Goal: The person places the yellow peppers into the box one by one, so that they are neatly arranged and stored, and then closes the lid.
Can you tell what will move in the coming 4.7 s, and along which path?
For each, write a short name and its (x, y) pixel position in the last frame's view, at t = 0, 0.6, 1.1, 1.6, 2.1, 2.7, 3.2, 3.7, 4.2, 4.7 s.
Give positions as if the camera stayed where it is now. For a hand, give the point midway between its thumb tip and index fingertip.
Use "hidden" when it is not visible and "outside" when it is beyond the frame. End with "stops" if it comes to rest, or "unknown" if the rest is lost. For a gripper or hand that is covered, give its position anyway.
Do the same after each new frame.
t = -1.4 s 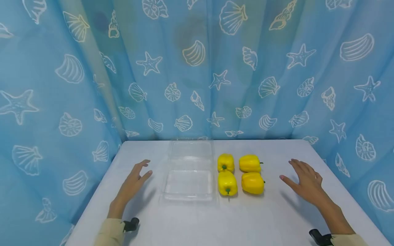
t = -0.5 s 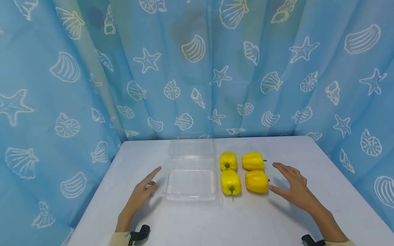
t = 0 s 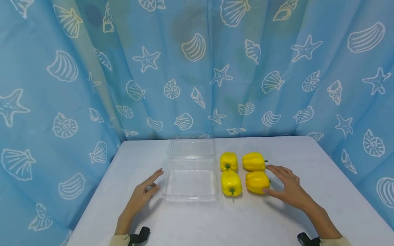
yellow bell pepper: (257, 182) (257, 181) (257, 178) (254, 174) (251, 171) (244, 170) (241, 168) (238, 167) (232, 166) (228, 166)
right hand: (264, 175) (259, 177) (259, 174) (256, 170) (253, 167) (247, 167) (245, 165) (241, 164) (235, 163) (231, 162)

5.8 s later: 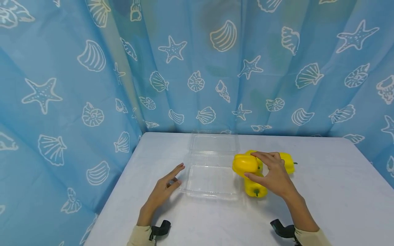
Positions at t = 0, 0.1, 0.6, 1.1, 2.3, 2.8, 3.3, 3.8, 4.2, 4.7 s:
yellow bell pepper: (245, 165) (244, 165) (240, 165) (237, 164) (224, 163) (219, 163) (215, 163) (210, 163) (206, 163) (200, 164)
right hand: (249, 162) (248, 162) (244, 162) (240, 162) (227, 160) (222, 160) (218, 160) (213, 160) (209, 160) (204, 160)

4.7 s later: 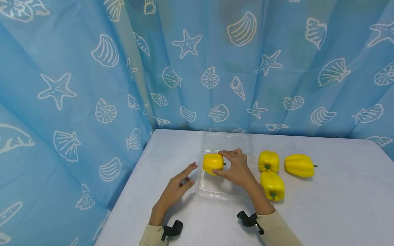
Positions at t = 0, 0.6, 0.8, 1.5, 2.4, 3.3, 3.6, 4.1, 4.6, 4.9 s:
yellow bell pepper: (273, 186) (273, 186) (273, 186) (273, 186) (273, 186) (273, 186) (273, 186) (277, 186) (279, 184) (281, 182)
right hand: (218, 160) (216, 162) (216, 163) (222, 159) (247, 160) (274, 175) (273, 177) (274, 180) (276, 180) (278, 177)

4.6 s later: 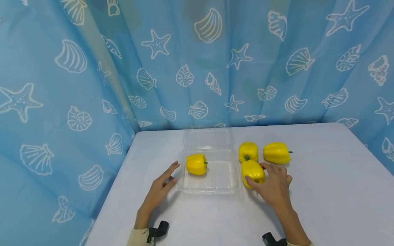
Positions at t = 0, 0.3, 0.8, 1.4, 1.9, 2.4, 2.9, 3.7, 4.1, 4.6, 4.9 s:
yellow bell pepper: (252, 174) (254, 171) (254, 169) (247, 163) (245, 162) (240, 159) (232, 156) (227, 154) (223, 154) stops
right hand: (254, 169) (255, 167) (256, 166) (250, 160) (248, 159) (243, 157) (236, 154) (231, 151) (227, 151) stops

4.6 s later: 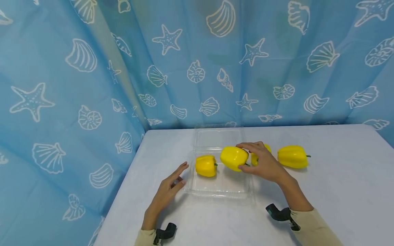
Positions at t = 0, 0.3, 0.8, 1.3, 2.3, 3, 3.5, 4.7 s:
right hand: (238, 155) (238, 156) (237, 158) (235, 160) (235, 161) (237, 158) (250, 152) (283, 147)

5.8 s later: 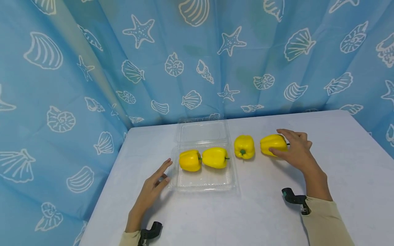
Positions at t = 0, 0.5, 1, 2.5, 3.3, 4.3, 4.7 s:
yellow bell pepper: (273, 146) (274, 146) (271, 144) (263, 141) (254, 142) (242, 145) (238, 147)
right hand: (273, 139) (273, 141) (272, 139) (264, 137) (255, 138) (244, 141) (240, 143)

